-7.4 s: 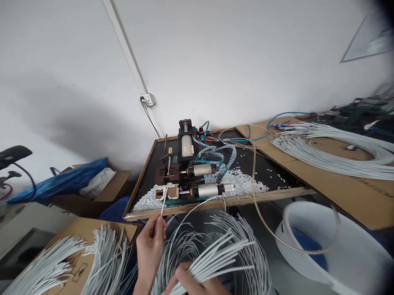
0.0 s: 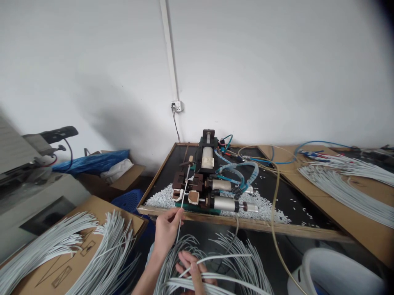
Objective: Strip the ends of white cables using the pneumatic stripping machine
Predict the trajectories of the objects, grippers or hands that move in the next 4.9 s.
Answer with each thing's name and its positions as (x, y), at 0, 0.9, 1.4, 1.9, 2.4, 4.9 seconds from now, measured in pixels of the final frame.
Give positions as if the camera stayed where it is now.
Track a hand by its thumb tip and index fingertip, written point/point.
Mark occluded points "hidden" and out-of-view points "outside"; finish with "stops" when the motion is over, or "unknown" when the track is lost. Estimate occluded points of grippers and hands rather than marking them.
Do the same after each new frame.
bundle of white cables: (197, 280) (197, 283) (200, 277) (203, 271) (203, 276) hidden
white cable: (181, 213) (180, 213) (178, 212) (174, 258) hidden hidden
white cable: hidden hidden hidden (184, 225) (177, 207) hidden
left hand: (184, 209)/(185, 214) (183, 211)/(184, 217) (179, 216)/(181, 210) (191, 226)/(197, 243) (180, 206)/(184, 212) (187, 213)/(189, 228)

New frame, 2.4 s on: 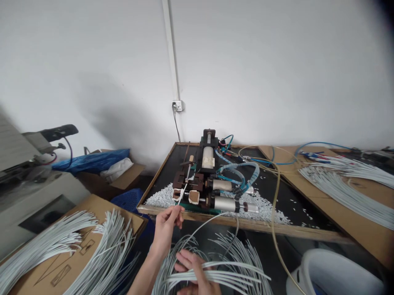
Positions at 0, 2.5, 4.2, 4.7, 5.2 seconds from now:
bundle of white cables: (203, 276) hidden hidden hidden (202, 267)
left hand: (180, 206)/(184, 212) (187, 213)/(189, 227) (183, 204)/(186, 209) (181, 206)/(183, 206) (203, 250)/(208, 259)

